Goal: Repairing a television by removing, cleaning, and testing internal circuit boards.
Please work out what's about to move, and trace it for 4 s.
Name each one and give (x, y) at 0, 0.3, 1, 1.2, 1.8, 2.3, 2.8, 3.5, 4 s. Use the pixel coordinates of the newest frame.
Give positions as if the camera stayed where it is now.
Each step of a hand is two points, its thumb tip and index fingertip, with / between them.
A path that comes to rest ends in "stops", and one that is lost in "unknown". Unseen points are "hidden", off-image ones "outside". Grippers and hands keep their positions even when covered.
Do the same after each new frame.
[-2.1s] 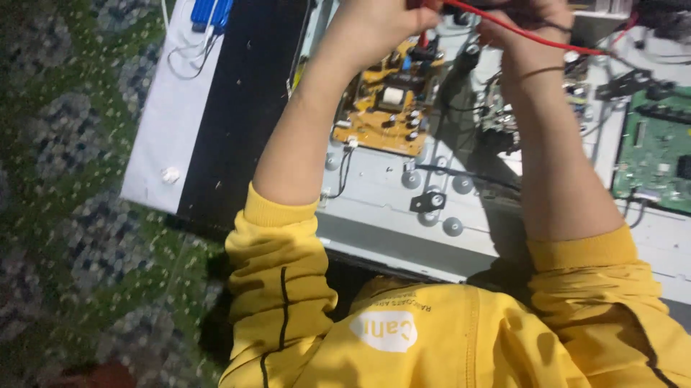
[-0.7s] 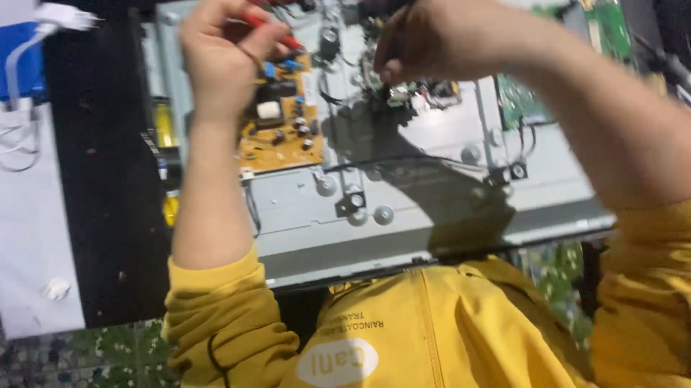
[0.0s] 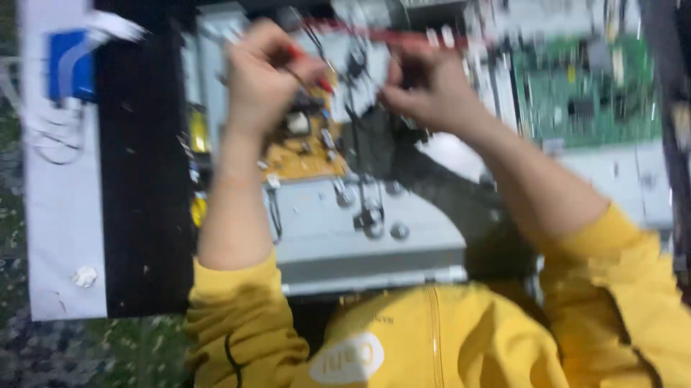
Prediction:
red multimeter probe: (308, 65) (309, 67) (303, 65) (306, 67) (312, 71) (312, 80) (315, 91) stops
black multimeter probe: (389, 88) (377, 82) (351, 72) (356, 72) stops
left hand: (324, 60)/(301, 60) (325, 62)/(300, 69) (319, 57)/(291, 65) (323, 62)/(295, 69) (327, 69)/(302, 74) (328, 82)/(313, 75) (328, 101)/(323, 87) (330, 95)/(323, 86) (328, 97)/(319, 90)
right hand: (380, 91)/(395, 87) (382, 80)/(390, 76) (349, 69)/(351, 66) (358, 76)/(354, 72) (358, 79)/(358, 72) (354, 84)/(350, 76) (360, 76)/(357, 72) (359, 75)/(351, 71) (360, 77)/(352, 71)

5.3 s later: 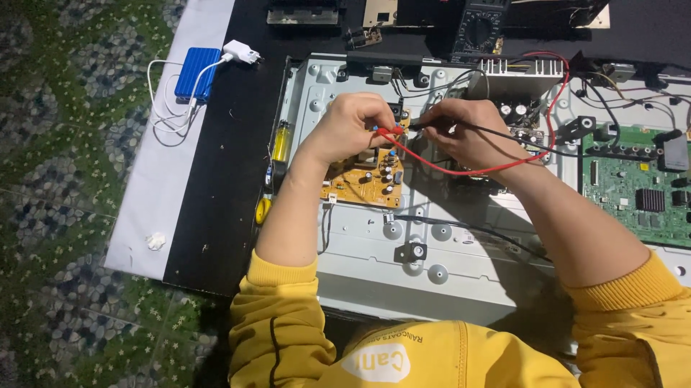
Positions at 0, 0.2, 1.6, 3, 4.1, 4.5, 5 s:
red multimeter probe: (389, 130) (376, 111) (375, 109) (375, 113) (381, 117) (381, 117) (375, 112)
black multimeter probe: (430, 124) (424, 107) (423, 116) (425, 122) stops
left hand: (401, 136)/(395, 128) (392, 117)/(385, 112) (385, 112)/(380, 106) (388, 123)/(377, 114) (393, 125)/(383, 118) (393, 125)/(384, 118) (387, 122)/(378, 114)
right hand: (428, 127)/(423, 119) (424, 119)/(417, 107) (421, 120)/(412, 111) (415, 124)/(415, 119) (413, 131)/(410, 125) stops

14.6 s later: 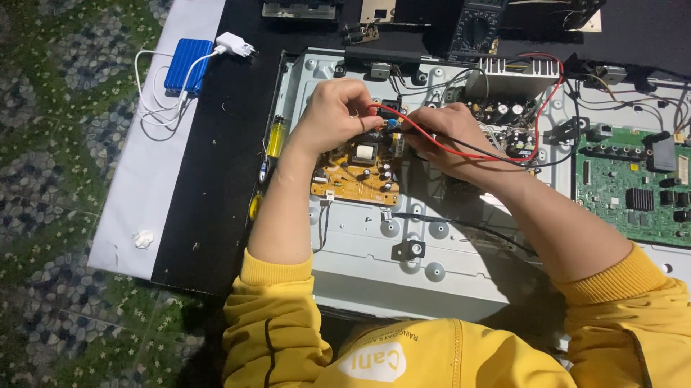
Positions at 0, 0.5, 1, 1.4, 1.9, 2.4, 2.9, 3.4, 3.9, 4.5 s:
red multimeter probe: (373, 110) (373, 110) (373, 108) (351, 108) stops
black multimeter probe: (418, 131) (417, 131) (415, 131) (386, 140) (384, 137) (374, 105) (371, 100) (368, 109) stops
left hand: (380, 119)/(374, 113) (381, 121)/(375, 113) (381, 119)/(374, 112) (365, 108)/(346, 108) (361, 109)/(341, 108) stops
right hand: (408, 136)/(403, 127) (409, 136)/(403, 128) (407, 136)/(403, 128) (394, 145)/(390, 137) (389, 140)/(381, 135) (370, 90)/(376, 113) (367, 84)/(372, 111) (367, 85)/(369, 103) (365, 85)/(368, 104) (365, 85)/(367, 112)

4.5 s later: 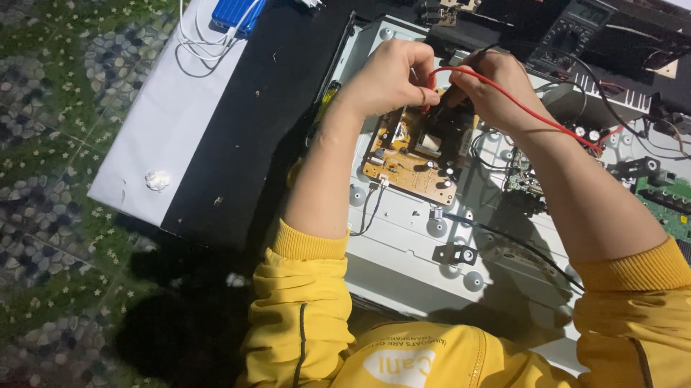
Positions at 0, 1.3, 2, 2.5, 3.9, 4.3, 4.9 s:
left hand: (438, 99)/(426, 90) (437, 100)/(426, 92) (432, 89)/(415, 82) (435, 94)/(421, 86) stops
right hand: (455, 71)/(446, 100) (454, 71)/(449, 96) (454, 64)/(457, 78) (442, 67)/(455, 86) (438, 73)/(446, 88) stops

